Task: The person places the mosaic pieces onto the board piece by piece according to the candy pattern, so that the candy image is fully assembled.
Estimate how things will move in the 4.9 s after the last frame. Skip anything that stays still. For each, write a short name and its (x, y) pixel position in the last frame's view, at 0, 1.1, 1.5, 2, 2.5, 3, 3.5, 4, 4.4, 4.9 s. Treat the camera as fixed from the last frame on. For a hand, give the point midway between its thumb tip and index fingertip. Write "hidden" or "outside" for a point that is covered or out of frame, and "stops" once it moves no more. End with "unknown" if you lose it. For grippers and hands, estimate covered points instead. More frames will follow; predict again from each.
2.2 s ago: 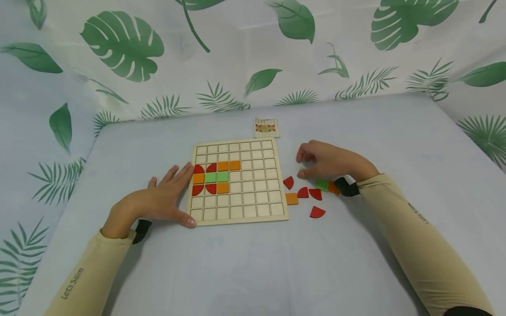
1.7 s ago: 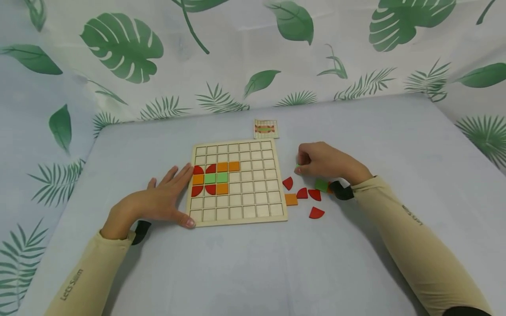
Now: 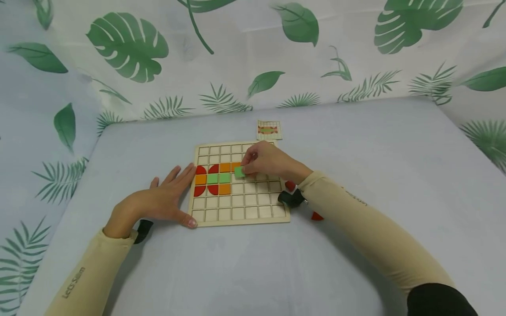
orange square tile: (337, 190) (337, 190) (337, 190) (337, 190) (337, 190) (337, 190) (337, 190) (337, 190) (329, 187) (308, 178)
green square tile: (325, 187) (325, 187) (325, 187) (325, 187) (325, 187) (325, 187) (325, 187) (325, 187) (317, 183) (298, 176)
right hand: (252, 171) (249, 174) (250, 176) (249, 176) (254, 174) (287, 170) (318, 169) (336, 180) (330, 180) (317, 177)

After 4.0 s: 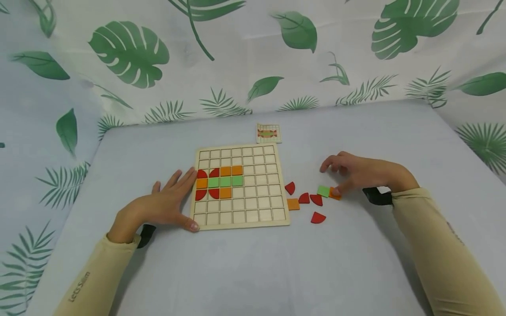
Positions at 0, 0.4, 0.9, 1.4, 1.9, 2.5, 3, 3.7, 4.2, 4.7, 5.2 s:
orange square tile: (335, 193) (328, 190) (307, 182) (308, 180) (314, 173) (290, 177) (267, 182) (240, 189) stops
green square tile: (323, 190) (316, 187) (297, 179) stops
right hand: (335, 183) (329, 182) (316, 179) (316, 182) (318, 178) (299, 176) (278, 181) (251, 187) stops

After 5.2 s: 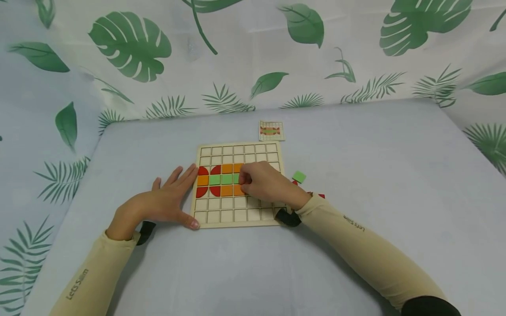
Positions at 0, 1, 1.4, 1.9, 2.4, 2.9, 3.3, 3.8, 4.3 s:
red quarter-circle tile: (293, 188) (293, 188) (293, 188) (293, 188) (293, 187) (291, 185) (288, 174) (282, 165) (266, 162)
right hand: (251, 187) (277, 176) (294, 177) (300, 188) (300, 189) (300, 186) (296, 174) (290, 165) (275, 161)

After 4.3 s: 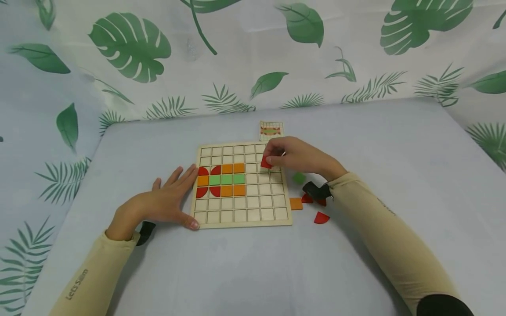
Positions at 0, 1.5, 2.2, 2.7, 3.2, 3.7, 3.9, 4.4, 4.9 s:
red quarter-circle tile: (266, 162) (250, 168) stops
green square tile: (299, 178) (299, 178) (299, 178) (299, 178) (299, 178) (299, 178) (299, 178) (294, 173) (293, 165)
right hand: (275, 161) (260, 166) (260, 166) (262, 169) (269, 171) (287, 166) (296, 170) stops

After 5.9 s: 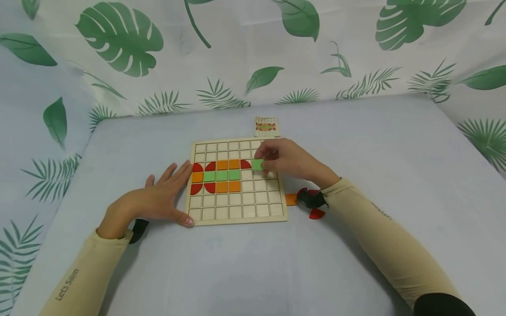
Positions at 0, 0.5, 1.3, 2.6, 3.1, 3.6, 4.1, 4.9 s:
green square tile: (258, 165) (251, 172) (247, 175) stops
red quarter-circle tile: (315, 195) (315, 195) (315, 195) (315, 195) (316, 195) (306, 180) (302, 175) (297, 167)
right hand: (269, 164) (262, 170) (259, 172) (285, 174) (311, 181) (311, 173) (315, 177) (305, 170)

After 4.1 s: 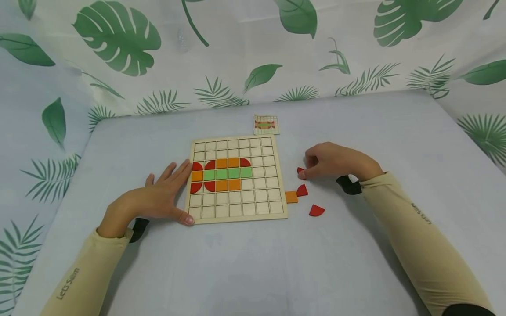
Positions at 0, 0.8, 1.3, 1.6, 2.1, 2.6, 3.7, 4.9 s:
red quarter-circle tile: (301, 173) (297, 165) (290, 159) (282, 161) (257, 171) (247, 183) stops
right hand: (314, 174) (305, 168) (299, 162) (290, 160) (269, 169) (259, 179) (256, 183) (257, 185)

